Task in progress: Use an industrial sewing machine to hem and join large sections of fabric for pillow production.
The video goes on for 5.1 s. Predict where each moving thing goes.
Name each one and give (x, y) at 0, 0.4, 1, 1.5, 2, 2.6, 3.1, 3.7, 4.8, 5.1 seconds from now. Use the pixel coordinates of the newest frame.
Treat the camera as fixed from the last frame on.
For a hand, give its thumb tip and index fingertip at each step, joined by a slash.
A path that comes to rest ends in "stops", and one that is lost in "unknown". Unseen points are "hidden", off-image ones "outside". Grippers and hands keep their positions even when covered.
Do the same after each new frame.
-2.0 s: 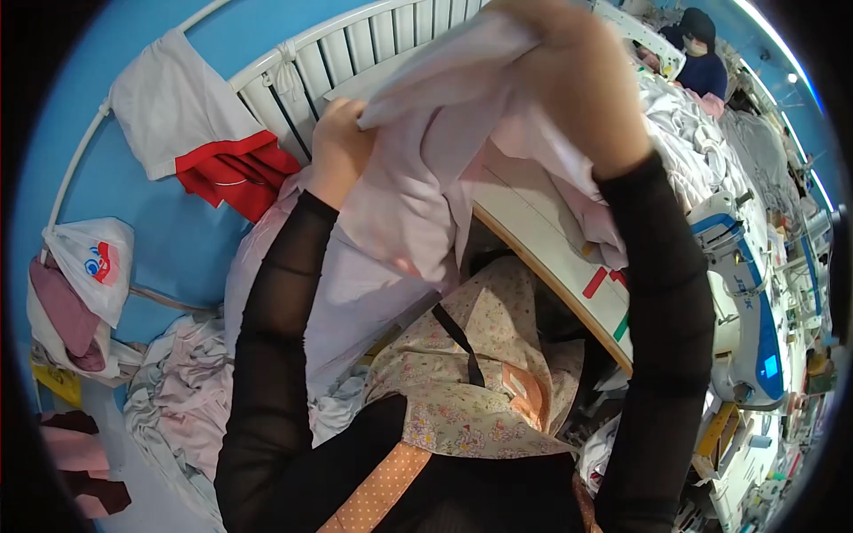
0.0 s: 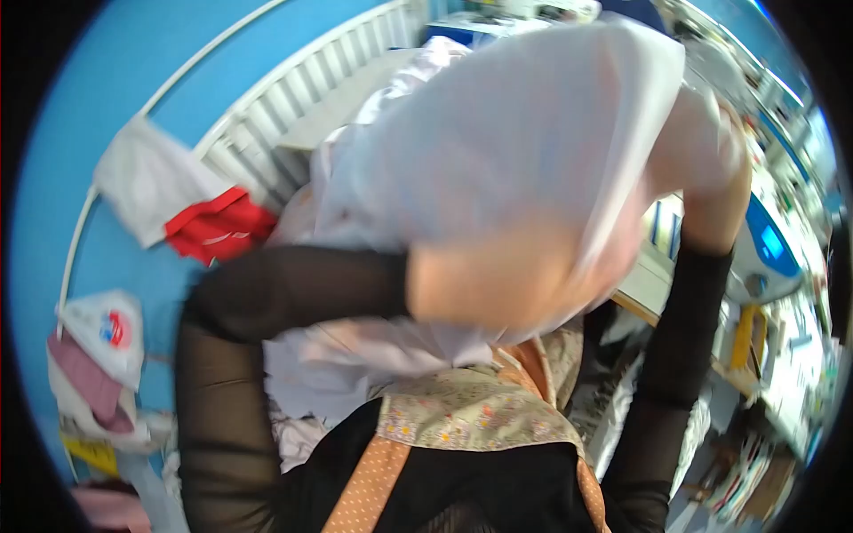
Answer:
large pale pink fabric: (467, 173) (476, 185) (496, 200) (482, 209) (490, 232) (484, 234) (483, 233) (481, 227) (495, 236) (482, 228)
left hand: (419, 293)/(429, 280) (467, 311)/(465, 308) (487, 117)/(481, 113) (542, 145)/(537, 125) (491, 167)/(493, 140) (486, 188)/(490, 181) (487, 183)/(488, 181) (480, 168)/(480, 166) (541, 194)/(552, 161) (552, 203)/(567, 168)
right hand: (678, 156)/(673, 133) (585, 339)/(592, 326) (505, 364)/(507, 360) (514, 302)/(512, 297) (557, 361)/(563, 353) (551, 327)/(563, 319) (550, 307)/(550, 306) (567, 342)/(562, 340) (536, 342)/(533, 343) (570, 362)/(570, 363)

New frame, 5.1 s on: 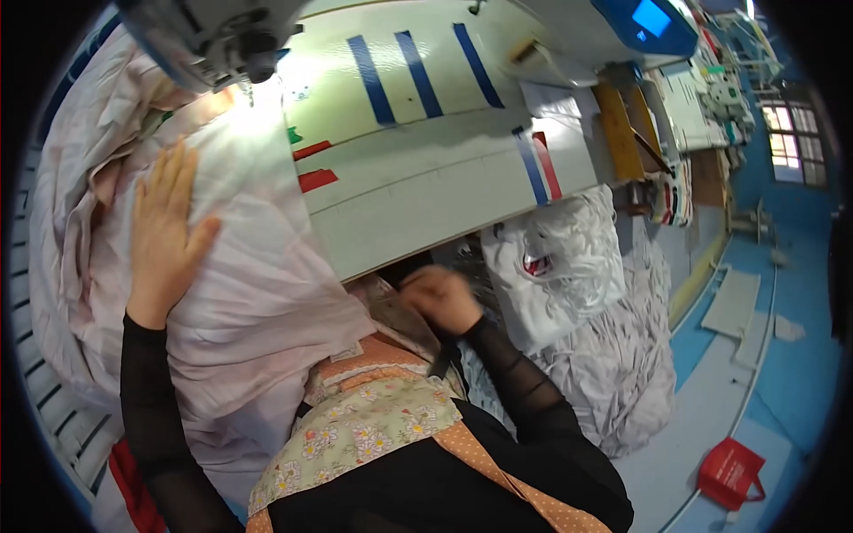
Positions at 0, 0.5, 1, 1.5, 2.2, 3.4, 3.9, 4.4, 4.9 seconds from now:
large pale pink fabric: (220, 240) (230, 242) (225, 240) (188, 238) (188, 238) (188, 238) (188, 238) (201, 230) (182, 224)
white ribbon strip: hidden hidden hidden (514, 328) (377, 370) (266, 305) (252, 128) (232, 121) (197, 141)
left hand: (217, 213)/(194, 148) (217, 210)/(199, 147) (210, 208)/(200, 150) (478, 342)/(499, 287) (343, 318)/(369, 341) (229, 333)/(255, 293) (191, 163)/(190, 164) (173, 170)/(159, 165) (265, 180)/(260, 126)
right hand: (414, 294)/(415, 291) (530, 275)/(538, 270) (524, 291)/(524, 289) (550, 296)/(541, 293) (429, 331)/(425, 294) (352, 305)/(322, 254) (359, 92)/(377, 101) (380, 86)/(378, 60) (323, 154)/(321, 102)

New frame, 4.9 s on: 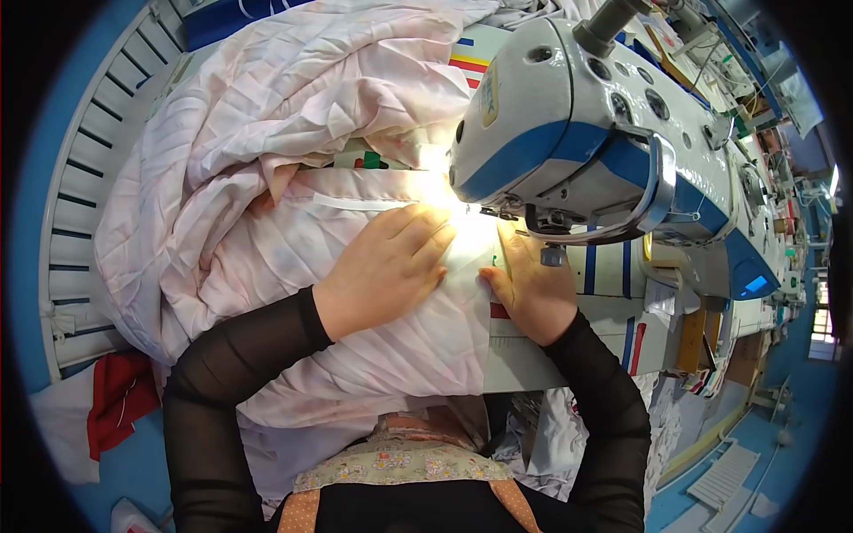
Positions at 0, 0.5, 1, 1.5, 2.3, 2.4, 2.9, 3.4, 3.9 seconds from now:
large pale pink fabric: (307, 240) (315, 226) (310, 233) (300, 239) (305, 233) (303, 238) (326, 277) (316, 336) (317, 336)
white ribbon strip: (393, 205) (390, 205) (373, 208) (369, 206) (377, 194) (376, 200) (423, 212) stops
left hand: (436, 273)/(458, 230) (431, 275)/(454, 234) (434, 275)/(459, 235) (437, 272)/(462, 234) (436, 265)/(464, 230) (439, 272)/(466, 237) (348, 370)/(355, 339) (292, 345)/(288, 349) (278, 331)/(278, 328)
right hand: (487, 272)/(503, 227) (495, 281)/(524, 238) (501, 277)/(529, 240) (491, 271)/(507, 222) (528, 224)/(525, 198) (519, 229)/(519, 198) (493, 432)/(485, 424) (446, 432)/(441, 423) (442, 447)/(454, 417)

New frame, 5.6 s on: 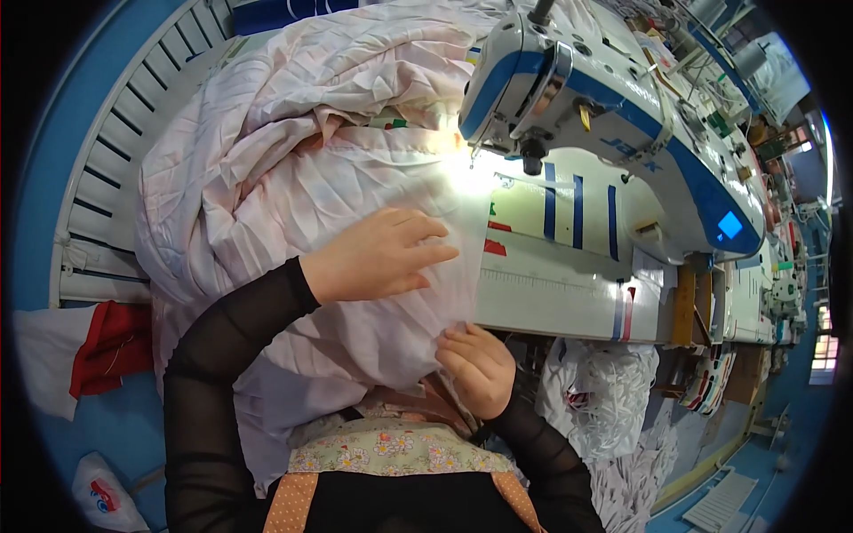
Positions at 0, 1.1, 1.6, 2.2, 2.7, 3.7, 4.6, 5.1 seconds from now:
large pale pink fabric: (327, 207) (364, 178) (355, 201) (328, 268) (315, 276) (310, 291) (304, 299) (306, 236)
left hand: (424, 285)/(448, 260) (437, 139)/(454, 123) (430, 98)/(439, 76) (273, 274)/(272, 269) (214, 285)/(213, 283) (423, 401)/(459, 389) (424, 443)/(423, 434) (414, 350)/(435, 348)
right hand: (448, 362)/(443, 354) (469, 284)/(457, 273) (488, 242)/(474, 213) (446, 387)/(456, 350) (436, 405)/(437, 399) (438, 427)/(444, 422) (467, 438)/(460, 436) (447, 386)/(440, 383)

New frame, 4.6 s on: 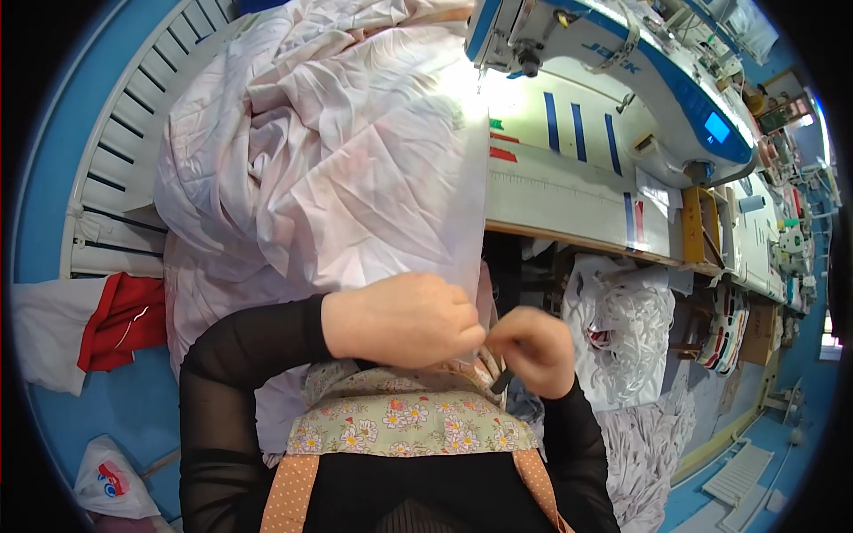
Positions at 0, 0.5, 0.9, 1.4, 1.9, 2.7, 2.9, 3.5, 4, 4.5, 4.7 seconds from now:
large pale pink fabric: (333, 180) (331, 150) (343, 131) (356, 108) (376, 108) (329, 140) (308, 194) (217, 301) (202, 343) (208, 334) (212, 329)
left hand: (451, 348)/(449, 335) (433, 273)/(454, 269) (448, 267)/(479, 240) (444, 154)/(469, 135) (462, 76)/(473, 65) (378, 250)/(387, 176) (332, 336)/(329, 304) (228, 453)/(211, 459) (280, 410)/(260, 410) (218, 426)/(216, 419) (224, 424)/(222, 425)
right hand: (494, 349)/(488, 341) (472, 277)/(466, 267) (464, 295)/(461, 276) (479, 245)/(472, 230) (482, 187)/(475, 175) (466, 149)/(457, 127) (374, 184)/(362, 184) (205, 279)/(188, 272) (214, 358)/(203, 350) (244, 384)/(234, 374) (257, 388)/(246, 377)

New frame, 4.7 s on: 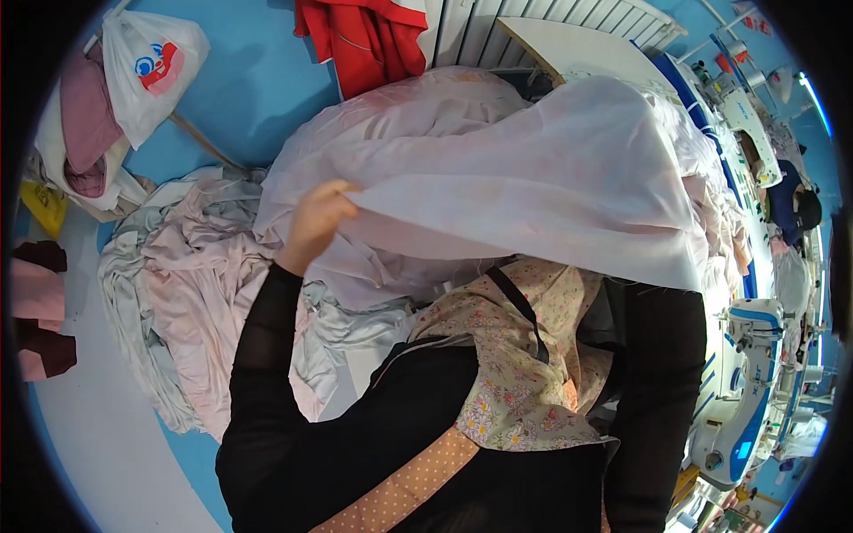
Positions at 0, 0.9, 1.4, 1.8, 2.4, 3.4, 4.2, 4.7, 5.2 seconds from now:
large pale pink fabric: (507, 187) (521, 193) (554, 206) (567, 203) (573, 205) (646, 239) (643, 246) (657, 251) (672, 258)
left hand: (348, 214)/(348, 212) (243, 210)/(246, 196) (138, 169)/(141, 164) (141, 177)/(141, 174) (138, 170)/(137, 174) (626, 248)/(632, 231) (645, 203)/(649, 200) (668, 197)/(672, 196) (684, 194)/(687, 191)
right hand: (482, 264)/(472, 241) (495, 291)/(495, 268) (607, 301)/(611, 285) (595, 298)/(602, 289) (591, 298)/(594, 276) (553, 377)/(550, 367) (559, 377)/(559, 366) (591, 383)/(598, 367) (625, 380)/(634, 367)

